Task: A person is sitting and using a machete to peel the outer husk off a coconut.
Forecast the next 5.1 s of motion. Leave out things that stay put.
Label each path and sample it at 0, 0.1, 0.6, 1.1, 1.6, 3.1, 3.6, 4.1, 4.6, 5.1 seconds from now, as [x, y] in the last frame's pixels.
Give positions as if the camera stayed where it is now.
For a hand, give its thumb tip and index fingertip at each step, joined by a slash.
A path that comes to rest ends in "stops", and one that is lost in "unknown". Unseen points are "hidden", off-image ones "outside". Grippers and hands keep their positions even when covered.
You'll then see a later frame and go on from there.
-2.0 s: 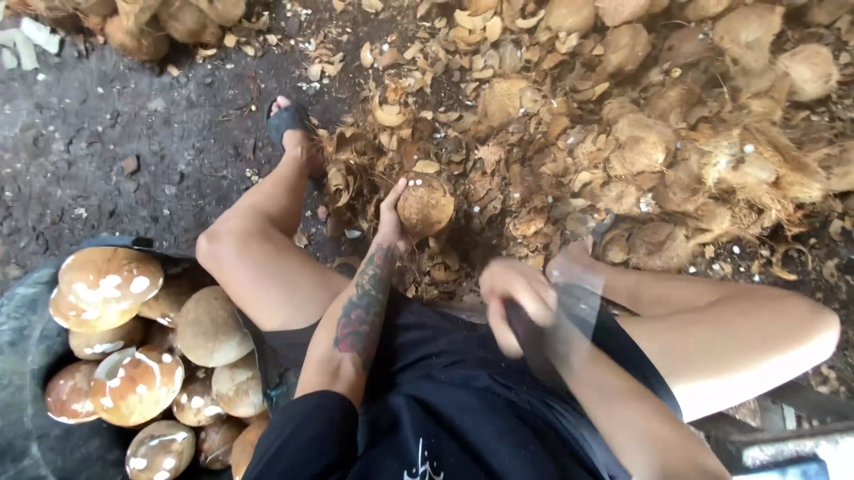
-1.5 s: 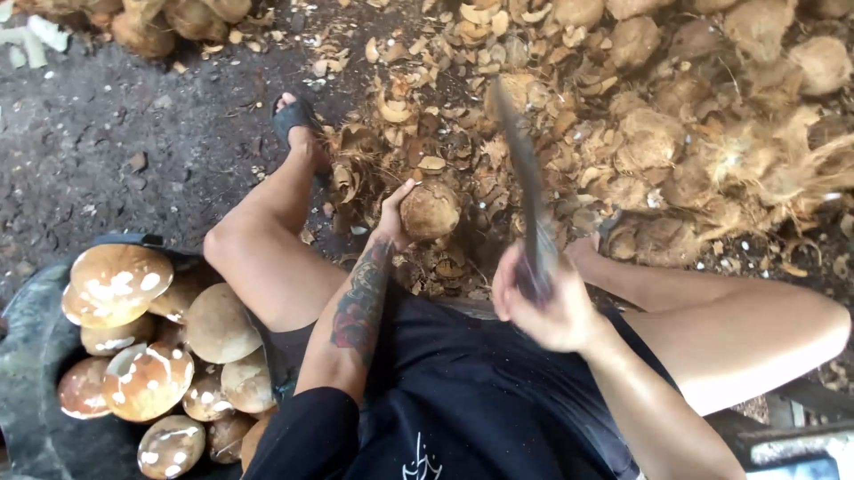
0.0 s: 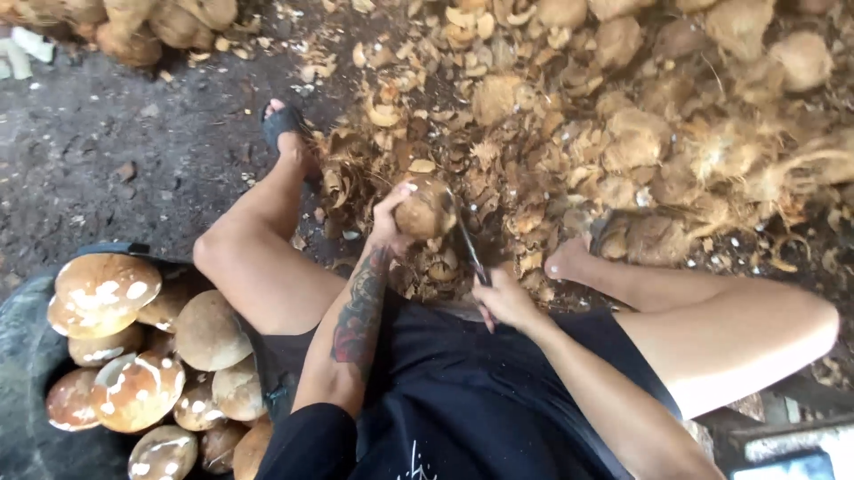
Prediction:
round brown coconut: [424, 208] [423, 206] [418, 193] [425, 201] [423, 194] [417, 222] [425, 201] [418, 194] [414, 191] [425, 206]
curved machete: [470, 249] [463, 246] [489, 210] [472, 239] [520, 208] [457, 264] [580, 223] [509, 234] [494, 257] [472, 247]
left hand: [405, 185]/[417, 183] [403, 184]/[418, 181] [381, 181]/[417, 171] [410, 178]/[429, 181] [382, 178]/[421, 170] [416, 185]/[427, 194] [397, 176]/[421, 180] [388, 169]/[416, 168] [390, 168]/[414, 168] [412, 174]/[429, 181]
right hand: [474, 291]/[480, 301] [475, 295]/[480, 300] [468, 239]/[475, 240] [484, 280]/[492, 266] [486, 263]/[493, 255] [507, 303]/[505, 288] [518, 298]/[522, 302] [502, 283]/[509, 302] [490, 288]/[498, 304] [481, 283]/[488, 277]

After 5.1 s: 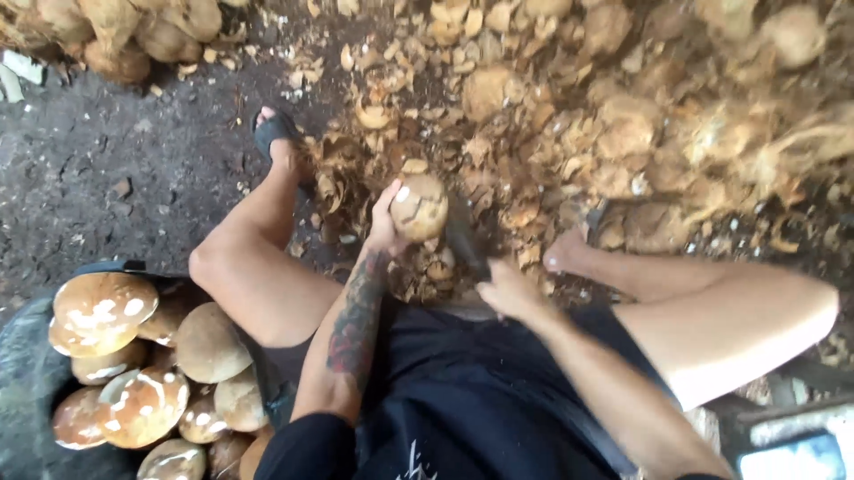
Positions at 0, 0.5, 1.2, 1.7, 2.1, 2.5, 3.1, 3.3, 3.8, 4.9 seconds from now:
round brown coconut: [419, 208] [422, 209] [425, 214] [416, 209] [417, 211] [422, 202] [410, 189] [416, 198] [424, 206] [416, 203]
curved machete: [467, 247] [475, 245] [498, 261] [472, 257] [616, 323] [459, 247] [501, 251] [595, 314] [485, 234] [461, 245]
left hand: [403, 176]/[422, 182] [410, 180]/[427, 194] [405, 176]/[425, 190] [393, 180]/[419, 183] [394, 179]/[422, 185] [389, 175]/[414, 172] [399, 172]/[400, 158] [413, 178]/[409, 163] [399, 168]/[418, 165] [391, 171]/[415, 177]
right hand: [478, 282]/[485, 276] [490, 282]/[493, 287] [486, 286]/[496, 302] [483, 297]/[484, 299] [494, 287]/[503, 299] [472, 300]/[479, 279] [477, 322]/[487, 333] [483, 287]/[489, 288] [469, 274]/[474, 273] [477, 291]/[479, 287]

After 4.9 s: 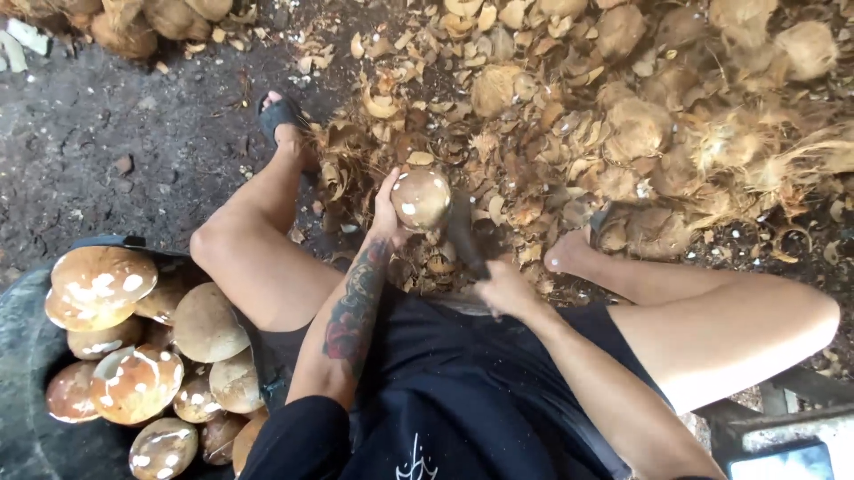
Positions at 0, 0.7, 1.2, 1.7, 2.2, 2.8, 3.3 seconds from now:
round brown coconut: [420, 199] [425, 190] [415, 185] [432, 215] [420, 207] [431, 185] [430, 205]
curved machete: [464, 243] [467, 244] [504, 224] [476, 241] [648, 305] [461, 240] [591, 346]
left hand: [398, 165]/[421, 173] [392, 170]/[422, 177] [367, 160]/[412, 155] [426, 176]/[429, 186] [404, 178]/[422, 186] [411, 164]/[427, 164] [414, 174]/[433, 184]
right hand: [478, 290]/[480, 286] [483, 293]/[486, 265] [494, 276]/[495, 275] [497, 279]/[493, 271] [505, 297]/[514, 304] [469, 296]/[471, 294] [474, 325]/[483, 321]

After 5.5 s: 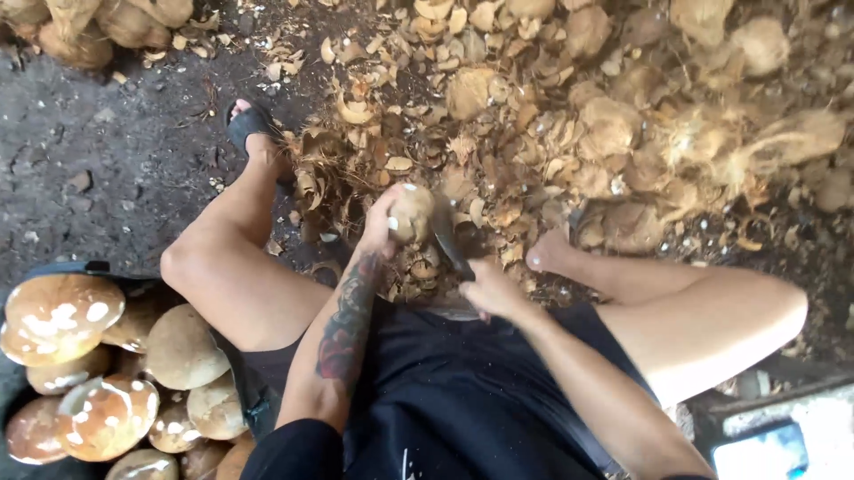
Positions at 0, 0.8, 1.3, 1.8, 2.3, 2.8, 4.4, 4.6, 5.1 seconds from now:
round brown coconut: [414, 215] [400, 199] [418, 209] [400, 203] [416, 225] [415, 196] [406, 201] [414, 208] [412, 198]
curved machete: [450, 244] [450, 240] [467, 251] [452, 240] [550, 256] [498, 245] [448, 252] [448, 263] [461, 269]
left hand: [406, 186]/[410, 189] [367, 186]/[389, 178] [387, 183]/[399, 182] [372, 184]/[395, 183] [400, 193]/[424, 206] [372, 172]/[407, 165] [384, 189]/[397, 179] [391, 188]/[406, 176] [389, 184]/[402, 167]
right hand: [460, 287]/[463, 265] [456, 287]/[458, 281] [466, 297]/[469, 307] [488, 277]/[474, 289] [484, 299]/[494, 304] [474, 295]/[484, 295] [456, 306]/[456, 304] [443, 315]/[448, 310] [442, 315]/[453, 321]

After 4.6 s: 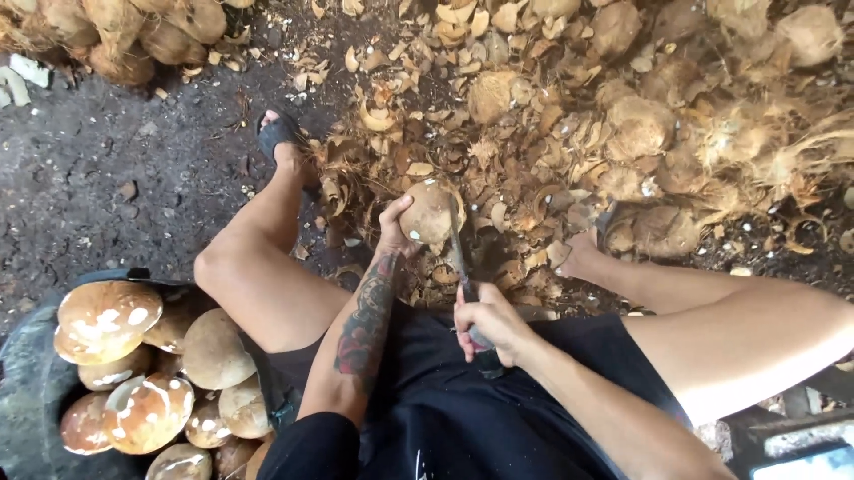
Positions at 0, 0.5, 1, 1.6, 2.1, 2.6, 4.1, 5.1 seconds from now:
round brown coconut: [431, 212] [428, 203] [422, 198] [433, 204] [426, 206] [427, 215] [426, 222] [427, 231]
curved machete: [463, 269] [475, 276] [477, 254] [463, 247] [463, 269] [518, 348] [498, 268] [546, 236]
left hand: [408, 193]/[423, 181] [405, 190]/[419, 173] [403, 186]/[409, 167] [421, 190]/[419, 180] [422, 206]/[429, 161] [405, 194]/[429, 192] [404, 192]/[429, 196] [417, 204]/[434, 199]
right hand: [458, 321]/[464, 316] [456, 323]/[467, 328] [482, 300]/[482, 296] [486, 295]/[492, 299] [445, 321]/[456, 329] [475, 348]/[487, 357] [498, 300]/[502, 291] [507, 282]/[511, 300]

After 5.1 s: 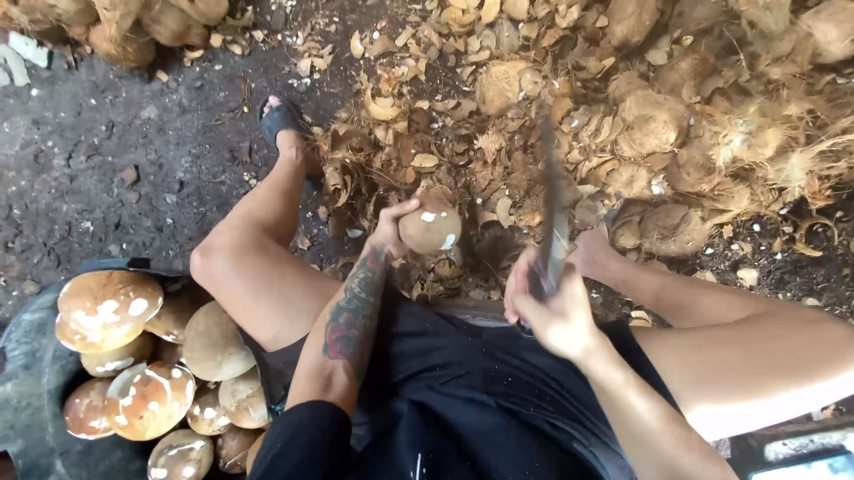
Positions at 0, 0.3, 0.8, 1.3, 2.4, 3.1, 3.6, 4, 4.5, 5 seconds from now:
round brown coconut: [430, 224] [430, 211] [423, 210] [415, 210] [438, 209] [438, 225] [439, 214] [468, 231] [433, 209] [429, 216]
curved machete: [551, 233] [481, 258] [582, 308] [528, 252] [493, 260] [491, 257] [472, 252] [535, 229] [477, 247] [461, 244]
left hand: [419, 197]/[437, 192] [410, 193]/[429, 186] [411, 190]/[423, 191] [396, 177]/[420, 182] [414, 181]/[435, 180] [430, 201]/[446, 184] [424, 184]/[437, 185] [458, 194]/[472, 200] [409, 187]/[432, 189] [406, 190]/[428, 189]
right hand: [511, 279]/[515, 298] [487, 306]/[491, 304] [497, 301]/[502, 292] [500, 306]/[508, 314] [496, 303]/[501, 307] [505, 303]/[509, 303] [491, 300]/[490, 292] [515, 265]/[518, 265] [478, 287]/[481, 274] [488, 287]/[486, 273]

